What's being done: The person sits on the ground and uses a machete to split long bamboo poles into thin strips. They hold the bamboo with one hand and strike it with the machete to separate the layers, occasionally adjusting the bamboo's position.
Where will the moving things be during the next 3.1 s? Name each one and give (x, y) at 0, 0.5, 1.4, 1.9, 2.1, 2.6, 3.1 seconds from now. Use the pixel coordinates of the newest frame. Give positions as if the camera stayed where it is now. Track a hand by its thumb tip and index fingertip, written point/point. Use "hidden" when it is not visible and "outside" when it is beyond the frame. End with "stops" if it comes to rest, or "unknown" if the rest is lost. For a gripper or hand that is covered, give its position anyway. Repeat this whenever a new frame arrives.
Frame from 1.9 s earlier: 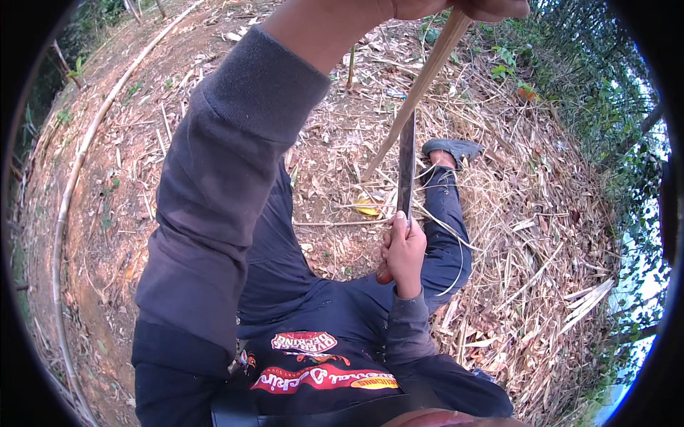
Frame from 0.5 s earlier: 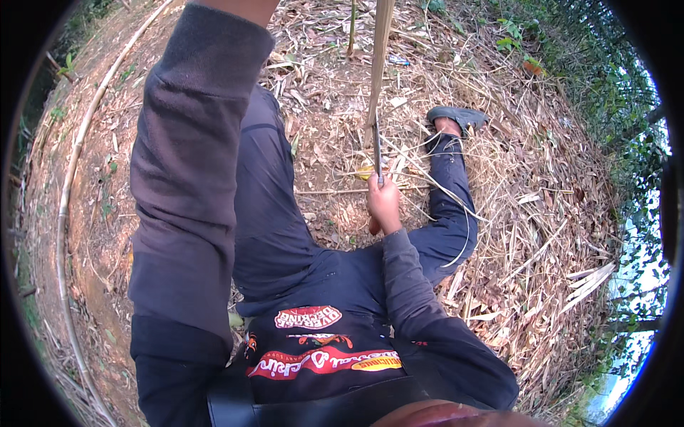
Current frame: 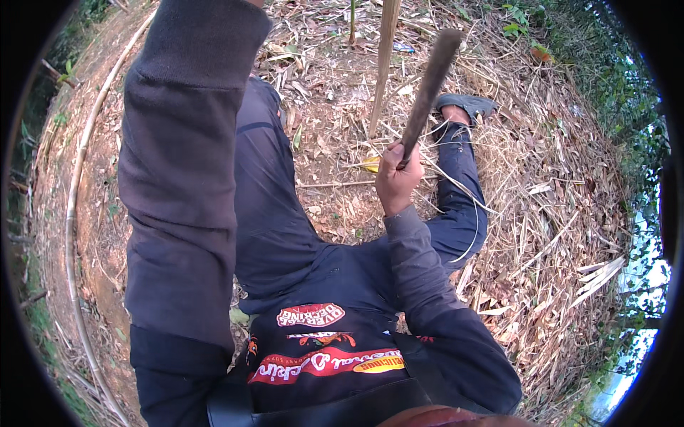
machete with wooden handle: (421, 112) (383, 168) (382, 145) (369, 112) (368, 138) (412, 104) (438, 88)
long flat bamboo strip: hidden (346, 29) outside outside outside (364, 5) (337, 16)
right hand: (394, 143)/(389, 146) (381, 175)/(379, 191) (380, 165)/(382, 182) (368, 141)/(365, 158) (362, 167)/(361, 181) (385, 145)/(381, 152) (413, 151)/(402, 156)

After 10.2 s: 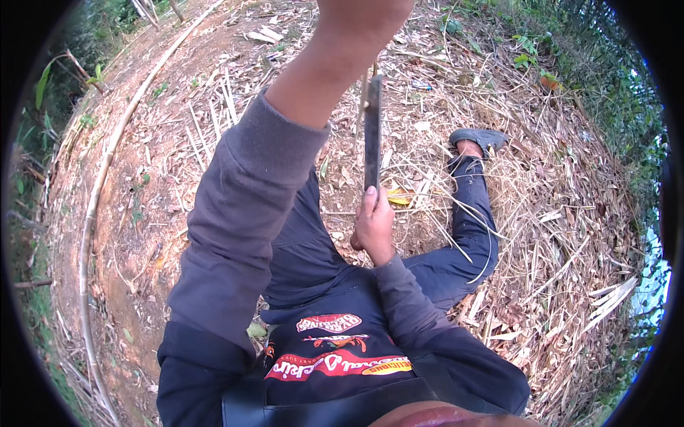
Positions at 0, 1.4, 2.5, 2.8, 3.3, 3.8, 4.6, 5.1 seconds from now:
machete with wooden handle: (372, 155) (368, 188) (394, 137) (360, 186) (377, 193) (417, 170) (407, 155) (455, 119)
long flat bamboo strip: (363, 91) (350, 89) (305, 80) (320, 82) (318, 74) (317, 69) (402, 103) (341, 115)
right hand: (372, 187)/(366, 196) (362, 211)/(364, 223) (355, 186)/(364, 181) (362, 201)/(369, 209) (373, 204)/(379, 216) (385, 205)/(394, 210) (368, 200)/(380, 197) (416, 187)/(418, 186)

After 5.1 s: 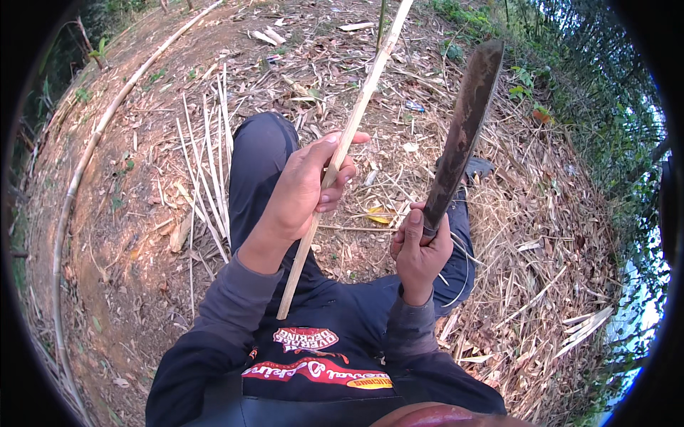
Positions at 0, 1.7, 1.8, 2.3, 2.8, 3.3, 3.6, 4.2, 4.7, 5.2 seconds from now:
machete with wooden handle: (457, 149) (326, 168) (383, 139) (478, 139) (498, 168) (418, 167) (438, 134) (289, 151) (382, 186) (407, 189)
long flat bamboo strip: (351, 130) (385, 144) (384, 164) (408, 173) (379, 203) (346, 101) (356, 86) (349, 94) (327, 93) (279, 92)
left hand: (336, 134)/(362, 140) (342, 219)/(350, 204) (337, 227)/(345, 210) (326, 259)/(338, 243) (253, 299)/(265, 284) (361, 144)/(340, 100) (367, 144)/(347, 92) (365, 139)/(349, 108) (332, 105)/(336, 91) (192, 18)/(265, 13)
right hand: (411, 210)/(412, 209) (382, 193)/(392, 188) (407, 177)/(416, 176) (459, 174)/(462, 178) (480, 178)/(479, 189) (355, 212)/(362, 232) (362, 178)/(368, 185) (306, 220)/(316, 200) (346, 223)/(349, 223) (374, 218)/(372, 223)

